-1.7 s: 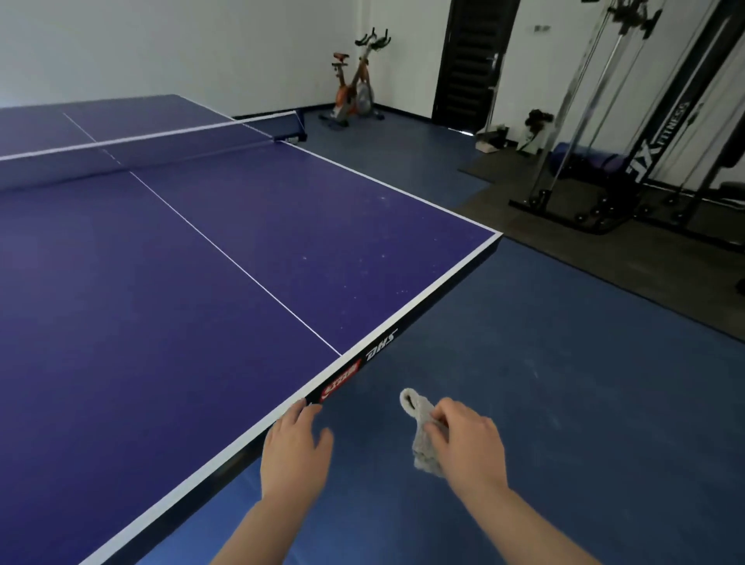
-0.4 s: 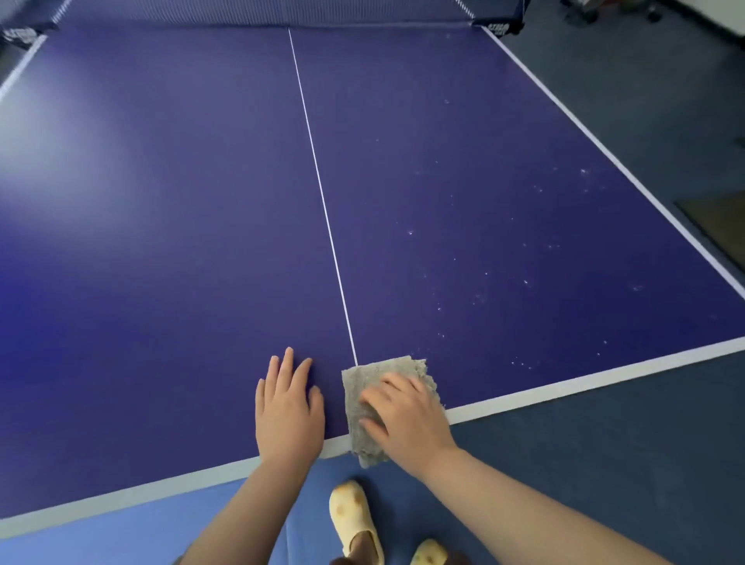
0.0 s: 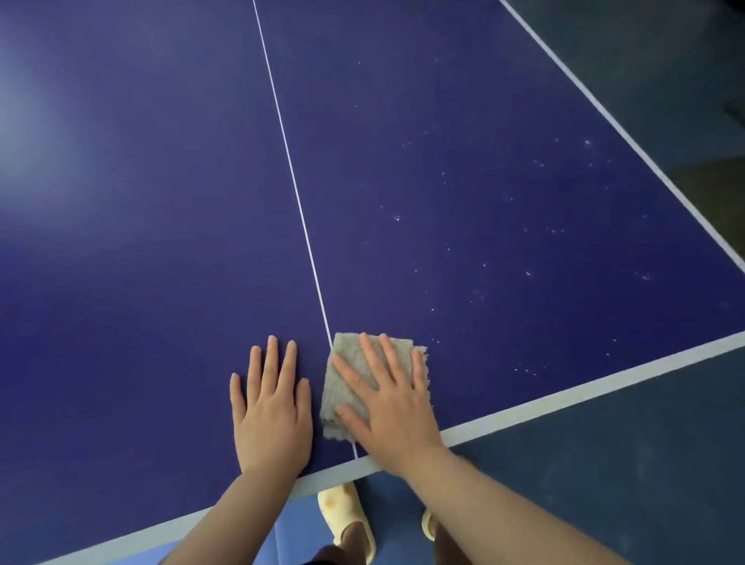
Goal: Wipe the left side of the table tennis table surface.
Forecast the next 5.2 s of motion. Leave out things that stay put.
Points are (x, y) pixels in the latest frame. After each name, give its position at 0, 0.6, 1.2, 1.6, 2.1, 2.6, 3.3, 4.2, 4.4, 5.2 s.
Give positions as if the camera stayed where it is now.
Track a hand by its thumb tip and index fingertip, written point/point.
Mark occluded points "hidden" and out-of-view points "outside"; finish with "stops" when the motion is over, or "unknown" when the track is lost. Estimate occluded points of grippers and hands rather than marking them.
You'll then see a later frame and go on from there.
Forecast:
gray cleaning cloth: (375, 387) (476, 372) (471, 377) (471, 392) (498, 396) (483, 398) (534, 375) (559, 380) (524, 379) (547, 386)
left hand: (299, 379)/(286, 343) (376, 367)/(366, 334) (401, 362)/(391, 326) (402, 361)/(392, 324) (402, 362)/(391, 328) (400, 363)/(390, 327) (446, 365)/(427, 328) (442, 372)/(422, 334) (444, 370)/(426, 332) (472, 363)/(458, 329)
right hand: (342, 397)/(344, 347) (450, 368)/(463, 335) (443, 376)/(449, 339) (441, 391)/(457, 349) (472, 392)/(493, 359) (453, 389)/(475, 359) (508, 372)/(520, 338) (536, 373)/(548, 345) (490, 374)/(505, 339) (516, 375)/(526, 343)

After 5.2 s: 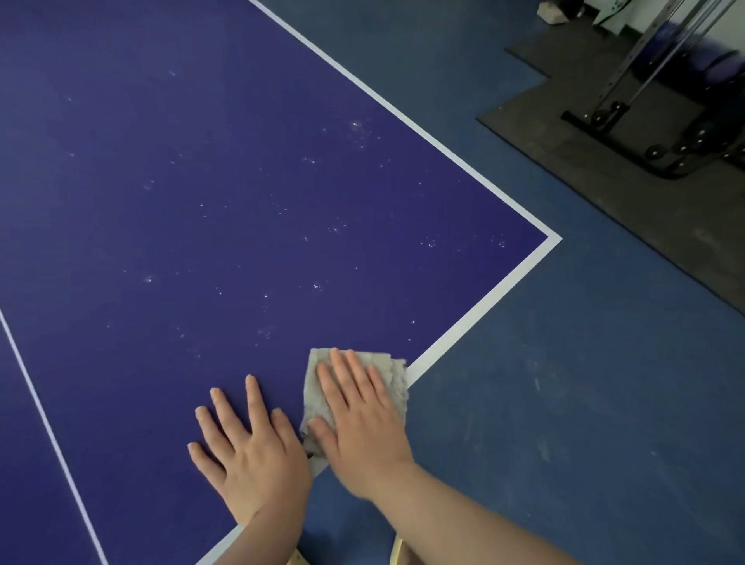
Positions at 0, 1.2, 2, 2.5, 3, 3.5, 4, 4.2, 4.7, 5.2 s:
gray cleaning cloth: (354, 402) (429, 332) (445, 271) (485, 253) (528, 243) (515, 235) (485, 218) (444, 191) (447, 191) (399, 224)
left hand: (270, 415)/(246, 382) (347, 358)/(318, 337) (350, 356)/(319, 334) (402, 286)/(383, 265) (402, 291)/(382, 270) (420, 248)/(395, 231) (421, 251)/(395, 235) (421, 247)/(387, 234) (418, 245)/(389, 230) (346, 314)/(322, 302)
right hand: (314, 410)/(326, 364) (402, 332)/(404, 301) (421, 277)/(416, 246) (460, 249)/(469, 225) (503, 235)/(515, 216) (494, 236)/(489, 218) (466, 222)/(457, 201) (431, 196)/(411, 178) (431, 197)/(419, 176) (381, 237)/(366, 210)

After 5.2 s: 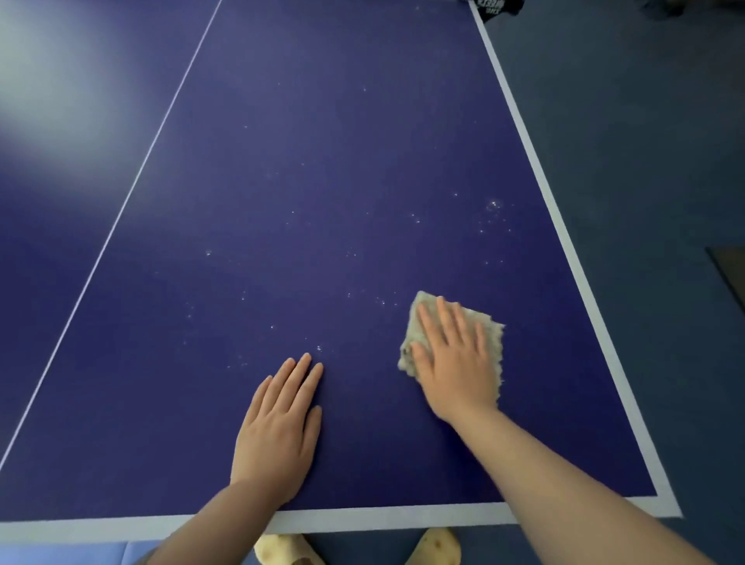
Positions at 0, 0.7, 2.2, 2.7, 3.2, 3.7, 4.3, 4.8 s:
gray cleaning cloth: (452, 343) (488, 384) (469, 380) (402, 399) (321, 407) (272, 403) (197, 372) (164, 318)
left hand: (316, 402)/(315, 368) (308, 405)/(308, 368) (325, 422)/(316, 383) (207, 416)/(203, 377) (150, 399)/(145, 359) (111, 383)/(106, 347) (109, 364)/(114, 331) (108, 334)/(102, 303)
right hand: (420, 344)/(428, 305) (457, 368)/(480, 335) (436, 389)/(435, 344) (369, 407)/(381, 361) (286, 412)/(303, 365) (240, 409)/(258, 362) (159, 382)/(166, 341) (125, 324)/(131, 292)

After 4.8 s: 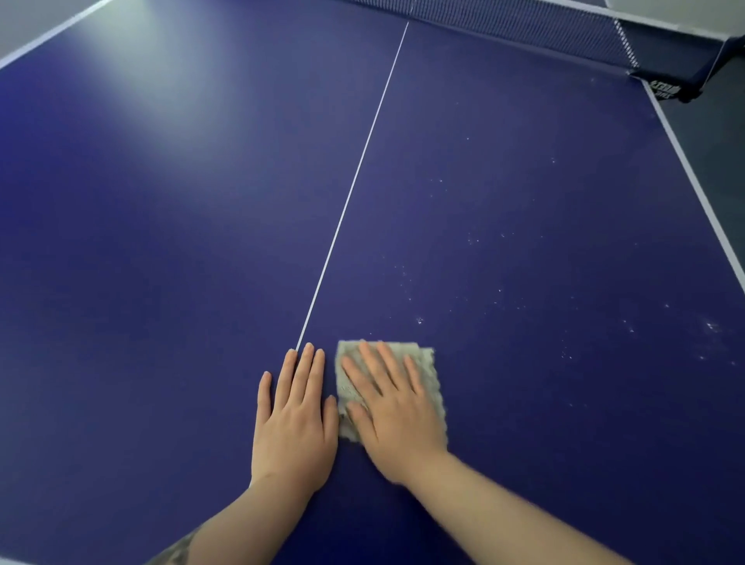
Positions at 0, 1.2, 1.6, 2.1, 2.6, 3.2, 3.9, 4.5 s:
gray cleaning cloth: (389, 393) (452, 305) (491, 352) (599, 394) (678, 401) outside (716, 407) outside
left hand: (327, 396)/(315, 355) (324, 399)/(311, 356) (327, 394)/(312, 352) (503, 445)/(480, 402) (540, 441)/(515, 400) (625, 399)/(601, 360) (628, 396)/(603, 356) (622, 397)/(594, 360)
right hand: (353, 393)/(351, 352) (424, 291)/(440, 263) (464, 347)/(466, 309) (574, 388)/(573, 347) (652, 399)/(633, 357) outside (687, 397)/(673, 364) (741, 421)/(726, 381)

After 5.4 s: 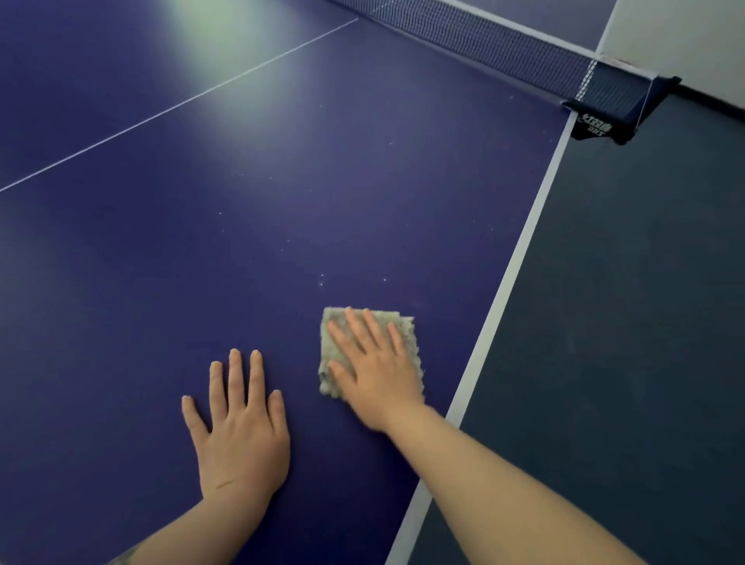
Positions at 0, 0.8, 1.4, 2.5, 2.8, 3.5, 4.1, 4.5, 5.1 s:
gray cleaning cloth: (370, 355) (397, 372) (403, 346) (459, 242) (412, 295) (391, 300) (278, 319) (378, 281) (331, 258)
left hand: (267, 390)/(242, 349) (257, 344)/(239, 311) (253, 341)/(236, 312) (280, 307)/(244, 287) (281, 308)/(245, 287) (284, 306)/(249, 287) (187, 308)/(147, 282) (182, 313)/(150, 292) (192, 321)/(162, 309)
right hand: (337, 357)/(336, 315) (363, 365)/(377, 332) (370, 341)/(384, 309) (434, 235)/(444, 211) (387, 298)/(383, 272) (366, 304)/(360, 277) (245, 331)/(235, 307) (349, 277)/(358, 250) (303, 262)/(305, 238)

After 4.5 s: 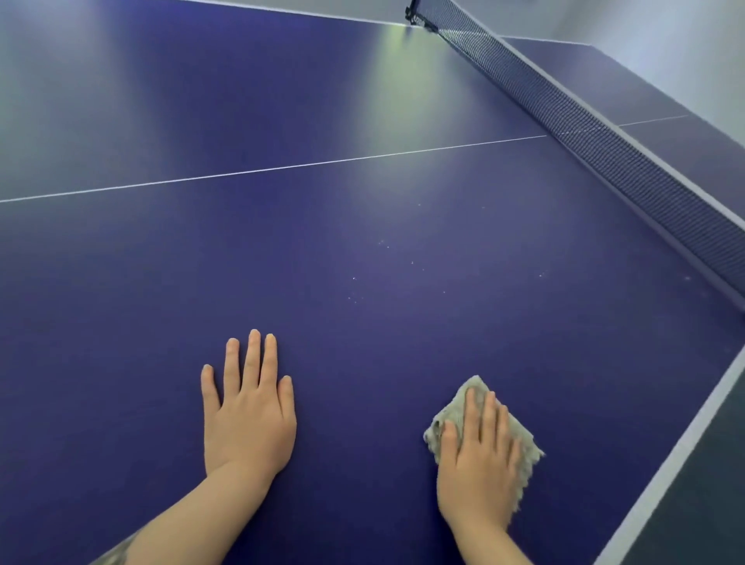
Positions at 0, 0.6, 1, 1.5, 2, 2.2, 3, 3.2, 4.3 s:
gray cleaning cloth: (482, 443) (441, 384) (403, 293) (366, 256) (403, 339) (415, 307) (527, 404) (523, 380) (675, 430)
left hand: (279, 376)/(261, 335) (281, 384)/(260, 351) (301, 297)/(282, 266) (301, 291)/(284, 264) (305, 305)/(294, 275) (321, 340)/(303, 309) (426, 397)/(407, 361) (446, 381)/(431, 346) (546, 382)/(525, 345)
right hand: (454, 421)/(472, 389) (412, 375)/(422, 344) (379, 285)/(385, 257) (344, 253)/(341, 226) (377, 339)/(376, 312) (393, 305)/(392, 274) (500, 394)/(507, 359) (504, 379)/(493, 343) (659, 409)/(665, 388)

